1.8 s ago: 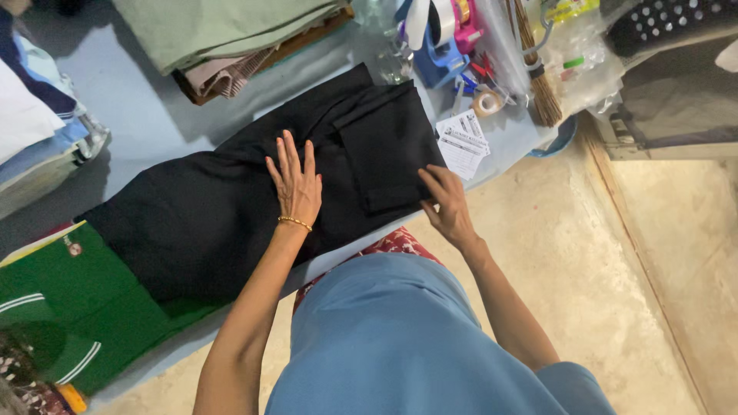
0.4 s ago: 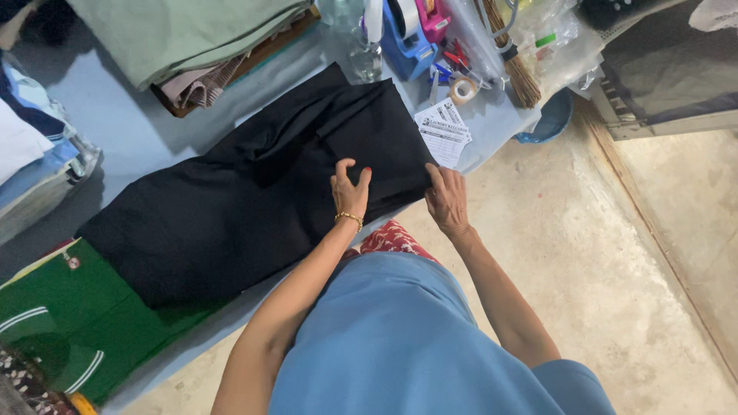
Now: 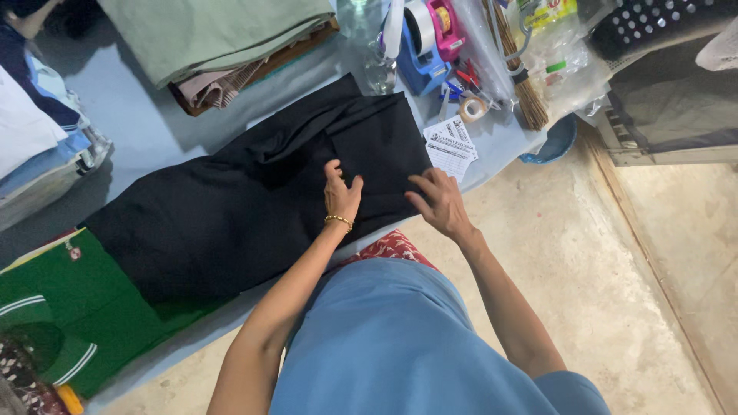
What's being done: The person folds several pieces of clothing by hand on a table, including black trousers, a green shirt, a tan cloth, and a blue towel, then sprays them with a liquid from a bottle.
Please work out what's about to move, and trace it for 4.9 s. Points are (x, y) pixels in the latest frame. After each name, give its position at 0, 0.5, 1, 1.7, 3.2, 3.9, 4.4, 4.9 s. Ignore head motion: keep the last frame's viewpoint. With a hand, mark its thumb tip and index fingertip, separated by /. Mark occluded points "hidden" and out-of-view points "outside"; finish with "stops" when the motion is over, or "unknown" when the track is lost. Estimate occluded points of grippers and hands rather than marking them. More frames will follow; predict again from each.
black trousers: (259, 194) (261, 202) (258, 208) (255, 201) (289, 189) (275, 208) (276, 212) (322, 169)
left hand: (361, 178)/(341, 160) (381, 219)/(351, 195) (373, 209)/(337, 186) (333, 164)/(315, 144) (247, 189)/(264, 185) (223, 230)/(210, 222) (218, 239)/(200, 237) (294, 204)/(261, 196)
right hand: (414, 198)/(415, 180) (399, 116)/(393, 108) (392, 105)/(389, 96) (391, 167)/(396, 129) (293, 235)/(275, 198) (292, 141)/(295, 131) (306, 164)/(320, 118) (371, 122)/(371, 73)

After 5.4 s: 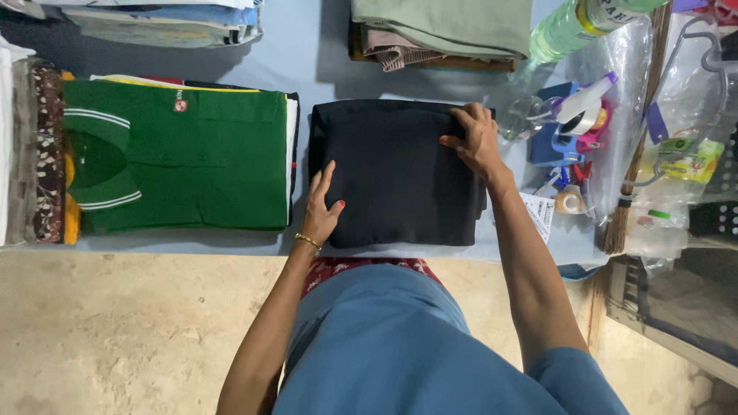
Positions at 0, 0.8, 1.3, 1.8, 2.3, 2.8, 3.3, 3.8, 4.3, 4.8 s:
black trousers: (398, 175) (394, 177) (403, 159) (400, 164) (406, 171) (409, 161) (400, 166) (400, 166) (404, 167) (405, 170)
left hand: (342, 203)/(331, 160) (328, 196)/(320, 160) (348, 184)/(334, 142) (337, 188)/(326, 145) (358, 188)/(358, 147) (366, 182)/(364, 139) (337, 191)/(325, 152) (349, 188)/(338, 154) (371, 181)/(352, 143) (389, 146)/(393, 96)
right hand: (444, 141)/(453, 111) (452, 139)/(481, 108) (466, 145)/(496, 109) (461, 201)/(490, 165) (468, 168)/(492, 139) (462, 165)/(489, 129) (461, 173)/(484, 135) (467, 169)/(487, 140) (465, 170)/(494, 147) (458, 142)/(460, 104)

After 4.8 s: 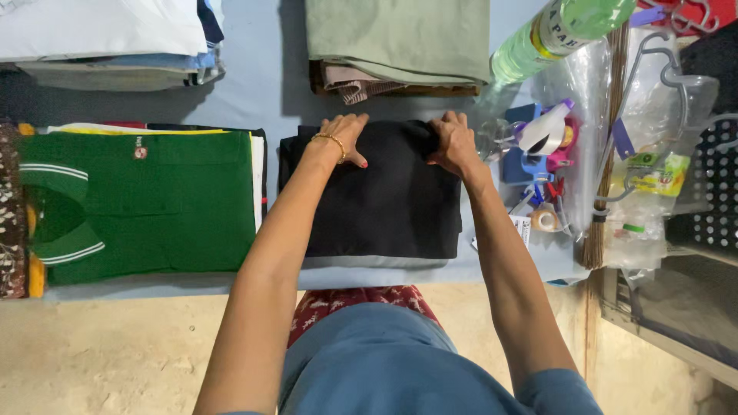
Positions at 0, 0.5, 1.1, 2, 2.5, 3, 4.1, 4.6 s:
black trousers: (381, 190) (374, 192) (392, 169) (382, 180) stops
left hand: (363, 167)/(364, 117) (355, 173)/(368, 134) (334, 201)/(340, 197) (316, 189)/(301, 189) (323, 195)/(306, 179) (321, 180)/(312, 171) (332, 211)/(343, 193) (363, 234)/(361, 196)
right hand: (430, 160)/(430, 123) (443, 187)/(426, 151) (480, 216)/(462, 186) (433, 197)/(465, 179) (460, 193)/(468, 184) (455, 196)/(462, 173) (367, 221)/(365, 199) (438, 194)/(440, 180)

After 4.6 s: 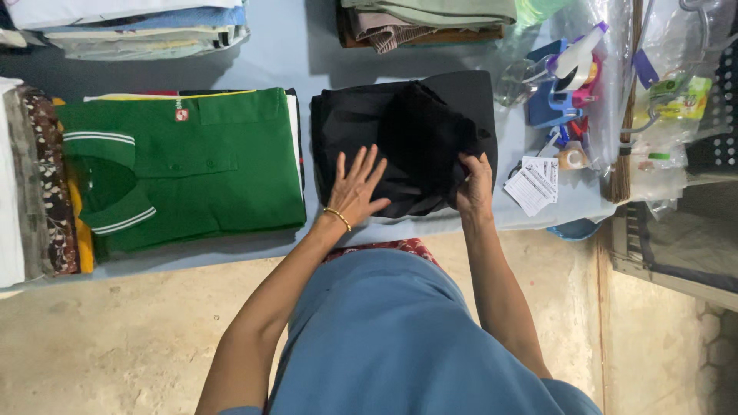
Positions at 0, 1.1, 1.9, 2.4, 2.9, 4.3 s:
black trousers: (406, 145) (405, 145) (406, 141) (413, 141) (420, 145) (419, 159)
left hand: (385, 201)/(381, 163) (353, 114)/(347, 76) (382, 201)/(383, 195) (364, 128)/(366, 95) (377, 116)/(377, 99) (363, 130)/(357, 117)
right hand: (462, 155)/(463, 140) (463, 157)/(468, 137) (445, 153)/(448, 142) (470, 155)/(481, 134) (460, 154)/(466, 146) (360, 213)/(366, 219)

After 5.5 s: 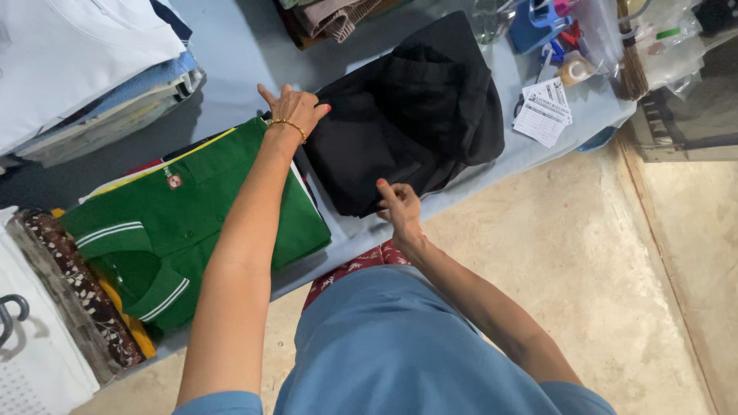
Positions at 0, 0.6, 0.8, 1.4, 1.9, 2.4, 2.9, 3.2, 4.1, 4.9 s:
black trousers: (404, 118) (399, 109) (404, 100) (397, 106) (392, 109) (388, 112) (385, 108) (387, 112) (382, 110) (378, 111)
clear spray bottle with white and purple nozzle: (498, 16) (498, 16) (498, 16) (498, 16) (498, 16) (498, 16) (498, 16) (498, 16) (498, 16) (437, 72)
left hand: (328, 108)/(314, 111) (337, 110)/(339, 97) (377, 138)/(368, 104) (387, 131)/(364, 97) (349, 129)/(323, 114) (378, 147)/(334, 100) (383, 135)/(344, 83) (376, 150)/(356, 113) (368, 134)/(356, 98) (327, 165)/(317, 152)
right hand: (382, 186)/(384, 191) (393, 172)/(404, 145) (377, 170)/(380, 134) (445, 104)/(476, 86) (401, 179)/(384, 143) (457, 145)/(453, 114) (473, 130)/(462, 111) (478, 145)/(466, 128) (470, 29)/(509, 5) (426, 91)/(414, 56)

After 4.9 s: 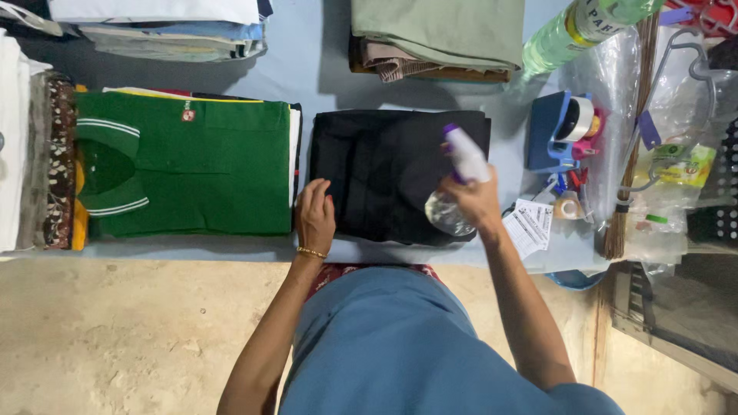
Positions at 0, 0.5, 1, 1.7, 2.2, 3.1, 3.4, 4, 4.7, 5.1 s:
black trousers: (398, 175) (398, 175) (398, 175) (408, 169) (400, 170) (396, 174) (402, 176) (261, 151) (230, 159) (227, 161)
clear spray bottle with white and purple nozzle: (458, 184) (384, 230) (453, 259) (481, 278) (531, 206) (542, 141) stops
left hand: (330, 195)/(328, 180) (310, 203)/(310, 187) (359, 230)/(373, 205) (383, 197)/(390, 178) (356, 200)/(351, 182) (346, 184)/(310, 168) (353, 189)/(335, 164) (197, 193)/(170, 158) (172, 185)/(88, 151) (374, 196)/(346, 166)
right hand: (443, 183)/(447, 151) (371, 228)/(372, 211) (439, 242)/(445, 231) (462, 263)/(468, 245) (517, 189)/(538, 181) (464, 179)/(483, 170) (451, 193)/(460, 173) (344, 170)/(346, 134) (342, 207)/(349, 167) (471, 173)/(504, 163)

